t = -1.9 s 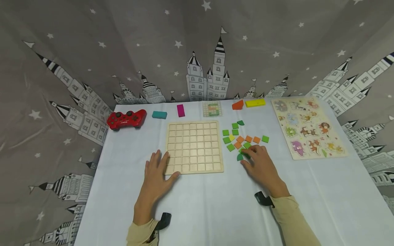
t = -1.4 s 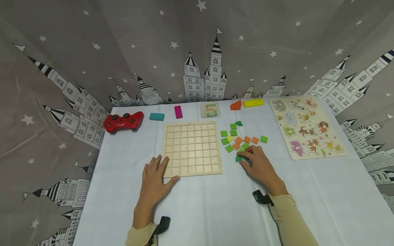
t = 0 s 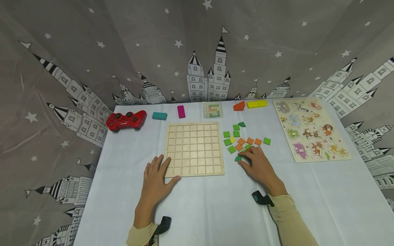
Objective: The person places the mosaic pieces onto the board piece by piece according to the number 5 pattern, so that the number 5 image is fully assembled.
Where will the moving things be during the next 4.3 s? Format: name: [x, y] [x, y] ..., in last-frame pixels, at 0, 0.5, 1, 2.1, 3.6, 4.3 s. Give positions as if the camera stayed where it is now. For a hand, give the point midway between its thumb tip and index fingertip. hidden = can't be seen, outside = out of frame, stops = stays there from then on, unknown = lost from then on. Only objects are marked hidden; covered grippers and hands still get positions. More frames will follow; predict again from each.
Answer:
dark green quarter-circle tile: [238, 159] [224, 149] [187, 135] stops
orange square tile: [259, 142] [259, 142] [259, 142] [259, 142] [257, 143] [213, 137]
right hand: [231, 159] [216, 150] [180, 134] [180, 135] [250, 144] [206, 137]

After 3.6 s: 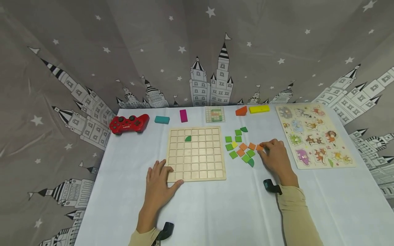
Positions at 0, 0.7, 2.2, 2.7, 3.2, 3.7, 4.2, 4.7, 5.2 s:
orange square tile: [259, 148] [215, 141] [188, 145] stops
orange square tile: [252, 146] [252, 146] hidden [252, 146] [253, 144] [253, 144] [213, 146] [188, 150] [188, 151]
right hand: [252, 148] [208, 141] [220, 143] [246, 146] [248, 145] [246, 144] [207, 146] [181, 151] [179, 151]

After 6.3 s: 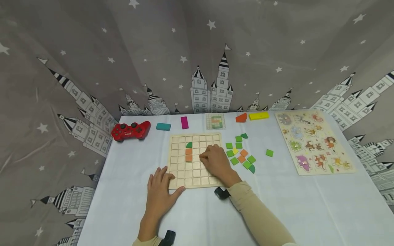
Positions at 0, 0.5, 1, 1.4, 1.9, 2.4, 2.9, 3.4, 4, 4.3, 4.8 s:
orange square tile: [244, 153] [244, 153] [251, 150] [252, 150] [245, 146] [195, 156] stops
orange square tile: [241, 159] [241, 159] [241, 159] [241, 159] [241, 159] [241, 159] [241, 159] [243, 156] [245, 152] [244, 151] [222, 150]
right hand: [194, 156] [235, 152] [245, 150] [246, 150] [237, 148] [188, 156] [189, 157] [215, 152] [235, 149] [236, 151] [213, 150]

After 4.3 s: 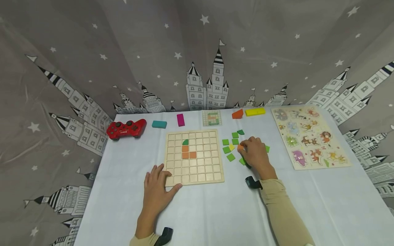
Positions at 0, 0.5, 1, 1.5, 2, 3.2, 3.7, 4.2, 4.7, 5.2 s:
orange square tile: [241, 148] [219, 147] [200, 154] stops
light green square tile: [267, 149] [267, 149] [267, 149] [267, 149] hidden [250, 145] [197, 140] [192, 141] stops
right hand: [232, 148] [209, 147] [191, 154] [193, 154] [245, 147] [241, 145] [189, 141] [183, 141] [188, 142] [237, 149]

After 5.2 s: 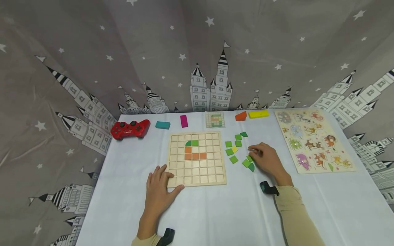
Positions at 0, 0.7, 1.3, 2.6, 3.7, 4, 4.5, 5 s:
light green square tile: [250, 159] [251, 156] [214, 145] [202, 143] stops
light green square tile: [238, 143] [238, 143] [238, 143] hidden [249, 148] [243, 146] [217, 142] [209, 142]
right hand: [240, 151] [244, 156] [207, 145] [213, 143] [242, 149] [235, 147] [209, 142] [202, 141]

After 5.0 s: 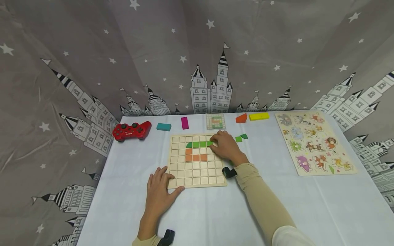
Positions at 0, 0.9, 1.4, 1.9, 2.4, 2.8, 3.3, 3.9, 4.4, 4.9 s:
yellow square tile: [235, 151] [235, 151] [235, 151] [235, 151] [237, 150] [239, 152] [240, 152] [230, 150] [212, 155] [211, 157]
right hand: [203, 143] [203, 143] [211, 142] [236, 144] [231, 151] [231, 152] [232, 152] [223, 151] [205, 156] [203, 158]

